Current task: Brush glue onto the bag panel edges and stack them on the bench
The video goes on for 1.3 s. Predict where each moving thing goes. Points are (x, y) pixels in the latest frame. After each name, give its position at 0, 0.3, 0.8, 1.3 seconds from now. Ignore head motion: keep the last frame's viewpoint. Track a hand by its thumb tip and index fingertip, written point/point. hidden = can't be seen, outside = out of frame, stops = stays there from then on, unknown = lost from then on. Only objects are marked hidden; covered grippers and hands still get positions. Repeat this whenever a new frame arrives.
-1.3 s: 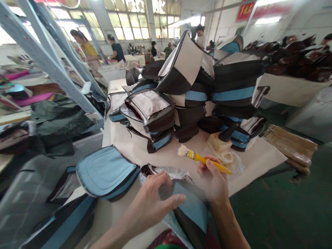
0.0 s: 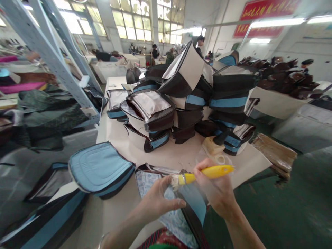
yellow-handled glue brush: (203, 174) (200, 183) (205, 172) (189, 169)
blue-striped bag panel with patterned lining: (174, 204) (173, 207) (172, 207) (166, 206)
left hand: (185, 204)/(183, 187) (186, 204)/(183, 187) (173, 199)/(166, 188) (143, 194)/(140, 185)
right hand: (196, 167)/(196, 173) (196, 175)/(195, 181) (201, 167)/(199, 171) (186, 164)/(185, 171)

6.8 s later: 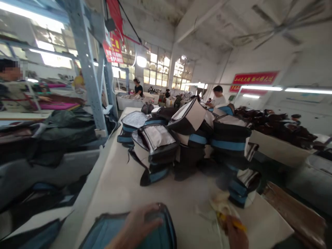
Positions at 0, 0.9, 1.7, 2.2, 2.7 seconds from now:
yellow-handled glue brush: (228, 220) (205, 218) (213, 228) (191, 213) (194, 219)
bag panel with solid blue face: (130, 230) outside outside outside outside
left hand: (160, 218)/(159, 214) (157, 225)/(160, 225) (105, 229)/(96, 239) (84, 218)/(82, 233) outside/(117, 247)
right hand: (225, 212)/(224, 220) (203, 213)/(203, 215) (206, 219)/(209, 220) (190, 208)/(194, 210) (188, 213)/(191, 212)

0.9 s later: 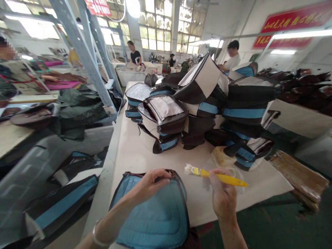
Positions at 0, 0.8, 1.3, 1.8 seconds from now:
yellow-handled glue brush: (216, 176) (223, 184) (201, 173) (204, 177)
bag panel with solid blue face: (150, 211) (150, 201) (110, 208) (128, 226)
left hand: (170, 180)/(172, 180) (130, 181)/(125, 187) (106, 173)/(109, 183) (120, 199)/(137, 193)
right hand: (213, 173)/(213, 174) (216, 177)/(219, 178) (200, 168)/(204, 171) (199, 172)/(202, 172)

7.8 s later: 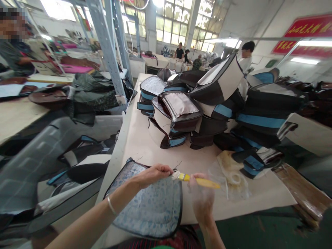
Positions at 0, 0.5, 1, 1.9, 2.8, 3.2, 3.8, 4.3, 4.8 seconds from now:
yellow-handled glue brush: (196, 180) (216, 178) (199, 178) (200, 169) (205, 177) (197, 178) (217, 177) (200, 175) (182, 172)
blue-striped bag panel with clear pocket: (148, 201) (146, 199) (148, 200) (152, 195) (169, 210) (162, 208) (149, 198) (139, 207) (137, 208)
left hand: (174, 174)/(175, 178) (188, 179)/(179, 180) (185, 184)/(181, 182) (178, 187)/(179, 179) (151, 188)/(152, 182) (147, 183)/(150, 177) (149, 161)/(148, 166) (170, 172)/(169, 176) (165, 174)/(168, 176)
right hand: (192, 175)/(191, 178) (211, 173)/(211, 175) (197, 174)/(196, 177) (195, 166)/(195, 169) (201, 174)/(202, 176) (193, 176)/(192, 180) (210, 174)/(210, 173) (197, 173)/(197, 174) (180, 171)/(180, 173)

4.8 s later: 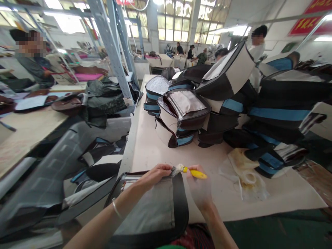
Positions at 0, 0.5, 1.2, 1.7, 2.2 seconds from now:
yellow-handled glue brush: (191, 172) (231, 183) (222, 179) (223, 185) (224, 183)
blue-striped bag panel with clear pocket: (148, 207) (166, 200) (169, 200) (167, 199) (173, 198)
left hand: (173, 174)/(177, 175) (196, 200)/(188, 192) (194, 203)/(195, 183) (196, 199)/(194, 186) (191, 198)/(190, 180)
right hand: (189, 171)/(189, 173) (231, 179)/(231, 178) (218, 175)/(217, 178) (217, 179)/(216, 183) (219, 175)/(218, 178)

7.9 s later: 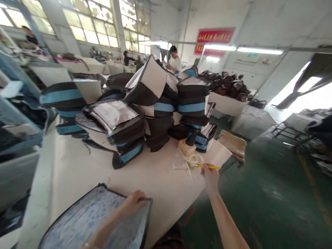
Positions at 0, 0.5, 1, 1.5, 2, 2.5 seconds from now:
yellow-handled glue brush: (207, 166) (200, 156) (204, 160) (153, 171) (147, 172) (176, 160)
grey-sided bag panel with patterned lining: (101, 223) (116, 215) (133, 207) (117, 238) (115, 242) (109, 213)
right hand: (204, 161)/(203, 165) (198, 153)/(198, 156) (200, 156)/(201, 161) (148, 169)/(152, 171) (141, 170)/(144, 173) (177, 156)/(177, 158)

